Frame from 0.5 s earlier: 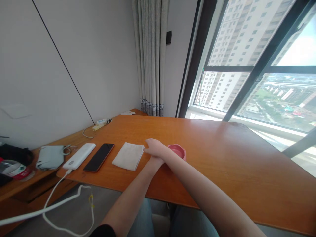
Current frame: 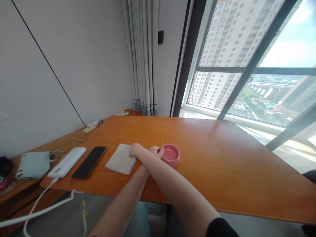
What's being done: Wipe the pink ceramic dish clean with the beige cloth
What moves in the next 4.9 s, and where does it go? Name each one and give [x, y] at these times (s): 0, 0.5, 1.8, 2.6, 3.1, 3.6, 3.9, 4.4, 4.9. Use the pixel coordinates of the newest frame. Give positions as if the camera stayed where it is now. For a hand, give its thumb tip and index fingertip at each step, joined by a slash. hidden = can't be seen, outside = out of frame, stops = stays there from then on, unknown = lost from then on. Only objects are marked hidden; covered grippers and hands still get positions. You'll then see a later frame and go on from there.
pink ceramic dish: [170, 155] [170, 157] [168, 147] [168, 149] [168, 150] [169, 144] [168, 144] [166, 147] [169, 144]
beige cloth: [121, 159] [170, 136] [197, 144] [169, 147] [170, 152] [168, 145] stops
left hand: [165, 148]/[163, 154] [165, 150]/[164, 155] [163, 145]/[166, 144] unknown
right hand: [125, 152]/[125, 150] [175, 134]/[173, 130] [200, 145]/[199, 141] [166, 154]/[167, 156] [171, 160]/[167, 157] [168, 153]/[167, 153] [167, 155]/[166, 154] [168, 157]/[166, 155] [166, 152]/[166, 153]

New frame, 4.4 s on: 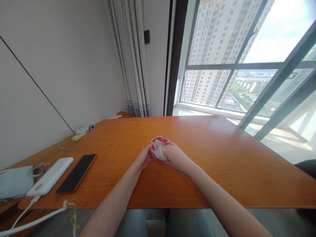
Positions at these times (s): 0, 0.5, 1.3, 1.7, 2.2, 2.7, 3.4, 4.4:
left hand: [153, 142]/[159, 143] [155, 143]/[159, 140] [153, 143]/[159, 143] [157, 145]/[162, 141] [155, 143]/[159, 141] [155, 145]/[161, 146] [159, 146]/[161, 141] [157, 144]/[161, 144]

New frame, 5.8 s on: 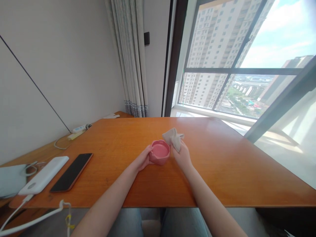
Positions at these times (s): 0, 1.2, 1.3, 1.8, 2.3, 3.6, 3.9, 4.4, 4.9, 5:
pink ceramic dish: [159, 152] [153, 146] [153, 147] [155, 147] [151, 152] [152, 149] [150, 145] [153, 148] stops
beige cloth: [173, 139] [157, 143] [157, 143] [163, 144] [158, 147] [156, 143] [156, 144] [160, 144] stops
left hand: [154, 147]/[158, 143] [150, 142]/[152, 138] [150, 142]/[153, 138] [149, 142]/[157, 140] [148, 142]/[154, 142] [147, 141]/[151, 139] [146, 140]/[149, 136] [149, 143]/[152, 138] stops
right hand: [172, 145]/[170, 142] [160, 155]/[154, 146] [160, 155]/[154, 147] [161, 155]/[156, 149] [160, 158]/[155, 153] [163, 155]/[155, 147] [160, 157]/[153, 146] [164, 154]/[156, 150] [160, 155]/[156, 149] [160, 154]/[156, 149]

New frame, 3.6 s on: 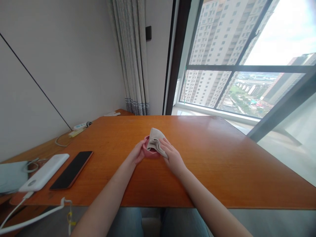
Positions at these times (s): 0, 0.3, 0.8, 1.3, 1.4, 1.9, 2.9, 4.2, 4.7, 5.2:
pink ceramic dish: [152, 147] [151, 143] [154, 146] [153, 147] [153, 147] [153, 141] hidden [155, 145] [162, 144] [162, 149]
beige cloth: [157, 142] [157, 142] [161, 143] [159, 142] [160, 142] [159, 146] [154, 150] [167, 143] [173, 136] [169, 138]
right hand: [163, 154]/[156, 146] [160, 156]/[153, 145] [165, 153]/[156, 149] [161, 154]/[156, 147] [161, 153]/[156, 148] [158, 154]/[152, 147] [158, 158]/[150, 150] [165, 145]/[162, 139] [172, 141]/[171, 134] unknown

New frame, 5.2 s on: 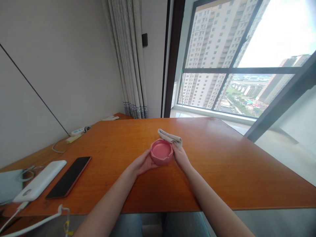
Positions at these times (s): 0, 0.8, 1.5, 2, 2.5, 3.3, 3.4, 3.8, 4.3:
pink ceramic dish: [161, 152] [151, 144] [161, 153] [152, 149] [153, 145] [156, 148] [153, 146] [146, 143] [146, 142]
beige cloth: [168, 141] [163, 145] [169, 139] [163, 142] [165, 140] [166, 139] [164, 140] [157, 144] [162, 146]
left hand: [154, 149]/[161, 148] [149, 145]/[150, 141] [156, 154]/[160, 148] [148, 144]/[152, 143] [152, 146]/[152, 143] [153, 146]/[154, 144] [151, 145]/[152, 143] [146, 143]/[147, 140] [143, 141]/[146, 139]

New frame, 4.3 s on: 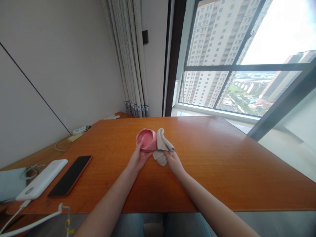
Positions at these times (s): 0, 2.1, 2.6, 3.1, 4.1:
pink ceramic dish: [147, 141] [152, 147] [159, 148] [157, 158] [157, 153]
beige cloth: [163, 145] hidden [170, 153] [167, 157] [172, 152]
left hand: [144, 141]/[147, 138] [144, 147]/[146, 147] [150, 143]/[152, 143] [151, 147]/[155, 145] [152, 148]/[156, 149]

